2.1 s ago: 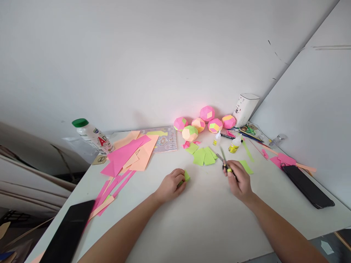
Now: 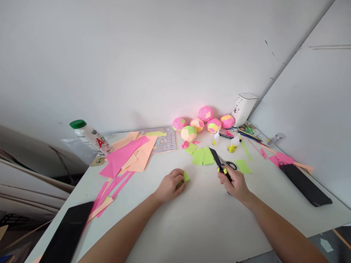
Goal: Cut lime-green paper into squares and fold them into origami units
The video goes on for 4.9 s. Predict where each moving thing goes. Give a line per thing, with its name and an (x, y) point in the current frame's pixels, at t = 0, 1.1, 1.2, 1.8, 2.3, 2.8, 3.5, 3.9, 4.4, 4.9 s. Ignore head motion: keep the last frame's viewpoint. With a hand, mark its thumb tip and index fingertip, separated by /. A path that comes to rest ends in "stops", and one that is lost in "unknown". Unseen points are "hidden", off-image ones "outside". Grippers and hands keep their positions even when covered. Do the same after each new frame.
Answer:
right hand: (220, 173)/(220, 177) (220, 173)/(218, 175) (220, 173)/(219, 176) (221, 174)/(219, 177) (221, 174)/(219, 177) (222, 172)/(220, 174) (220, 173)/(216, 171) stops

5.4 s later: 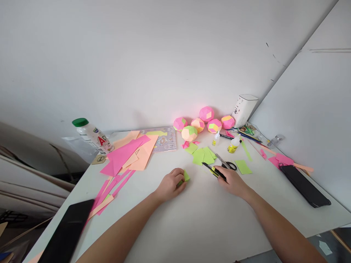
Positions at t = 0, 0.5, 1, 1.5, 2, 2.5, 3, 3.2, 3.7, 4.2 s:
black and yellow utility knife: (217, 172) (218, 171) (216, 170) (215, 171) (217, 170) (219, 166) (248, 152) (248, 154) (250, 167) (250, 167)
left hand: (184, 183)/(185, 184) (184, 183)/(185, 184) (184, 183)/(184, 184) (184, 183)/(184, 184) (184, 183)/(184, 184) (184, 183)/(184, 184) (184, 183)/(184, 185) (184, 182)/(184, 186) (186, 180)/(183, 174) (186, 179)/(179, 170)
right hand: (220, 177)/(211, 170) (221, 176)/(211, 168) (222, 176)/(211, 166) (220, 176)/(210, 166) (222, 176)/(211, 165) (223, 174)/(214, 161) (245, 158)/(246, 149) (248, 160)/(251, 156) (222, 163)/(218, 161) (205, 172)/(207, 172)

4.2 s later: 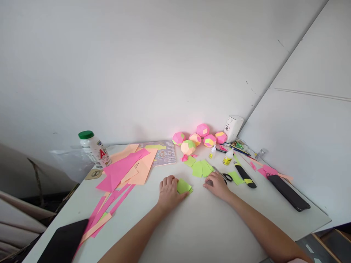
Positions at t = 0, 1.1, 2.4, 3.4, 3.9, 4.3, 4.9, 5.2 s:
small stack of green paper squares: (184, 187) (183, 185) (179, 182) (181, 183) (191, 193) (194, 196) (196, 197) (196, 199)
left hand: (186, 191)/(179, 183) (182, 187)/(180, 182) (175, 183)/(177, 182) (178, 184)/(180, 183) (181, 189)/(186, 180) (188, 197)/(187, 187) (183, 193)/(183, 191) (182, 194)/(183, 192)
right hand: (204, 184)/(206, 183) (234, 170)/(230, 168) (251, 219)/(249, 209) (236, 200)/(233, 192) (192, 193)/(195, 185) (195, 200)/(195, 187) (198, 203)/(193, 191) (197, 203)/(197, 194)

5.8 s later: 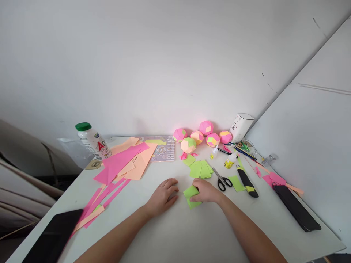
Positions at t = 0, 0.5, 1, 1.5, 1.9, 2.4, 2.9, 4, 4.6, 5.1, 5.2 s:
small stack of green paper squares: (192, 196) (193, 192) (193, 186) (188, 185) stops
right hand: (191, 201)/(198, 193) (192, 194)/(194, 189) (192, 186)/(193, 181) (188, 188)/(188, 182) (188, 188)/(189, 183) (187, 188)/(188, 183) (187, 189)/(187, 183) (187, 188)/(187, 183) (187, 188)/(187, 183) (187, 187)/(187, 180) (186, 187)/(187, 179)

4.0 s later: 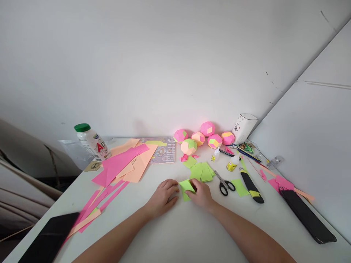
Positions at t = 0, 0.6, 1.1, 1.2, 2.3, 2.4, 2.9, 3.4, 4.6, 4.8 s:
small stack of green paper squares: (187, 188) (187, 188) (188, 187) (187, 187) (181, 195) (181, 194) (180, 194) (181, 197) (182, 198) (182, 196)
fanned pile of green paper squares: (202, 172) (202, 172) (202, 172) (202, 172) (198, 173) (198, 173) (196, 174) (195, 176) (199, 182) (196, 184)
small green paper square: (190, 163) (190, 163) (190, 163) (190, 163) (190, 163) (190, 163) (190, 163) (190, 163) (186, 171) (189, 171)
left hand: (174, 197)/(179, 194) (175, 197)/(180, 194) (177, 197)/(180, 193) (178, 197)/(181, 193) (176, 192)/(172, 200) stops
right hand: (187, 192)/(188, 187) (188, 192)/(188, 187) (187, 191)/(187, 183) (186, 191)/(187, 183) (199, 176)/(200, 170) (199, 177)/(200, 170) (202, 178)/(201, 171) (201, 180)/(199, 170) (189, 175)/(187, 176) (197, 181)/(192, 179)

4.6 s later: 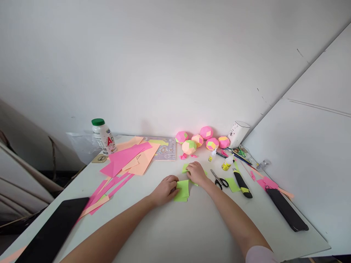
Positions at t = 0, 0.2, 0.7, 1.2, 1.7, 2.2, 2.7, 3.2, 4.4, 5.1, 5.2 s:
small stack of green paper squares: (182, 191) (182, 188) (188, 187) (190, 184) (189, 185) (195, 179) (196, 185) (197, 177) (195, 176) stops
fanned pile of green paper squares: (197, 178) (195, 180) (207, 167) stops
left hand: (178, 190)/(176, 193) (177, 188)/(174, 192) (185, 188)/(179, 195) (183, 187)/(177, 194) (184, 188)/(181, 196) (180, 182)/(176, 190) stops
right hand: (189, 172)/(186, 173) (195, 177)/(191, 176) (188, 188)/(195, 192) (192, 186)/(194, 189) (191, 188)/(192, 191) (197, 180)/(197, 185) (202, 176)/(203, 166) (196, 181)/(191, 180) (188, 186)/(187, 178) (191, 184)/(188, 178) (192, 183)/(188, 178)

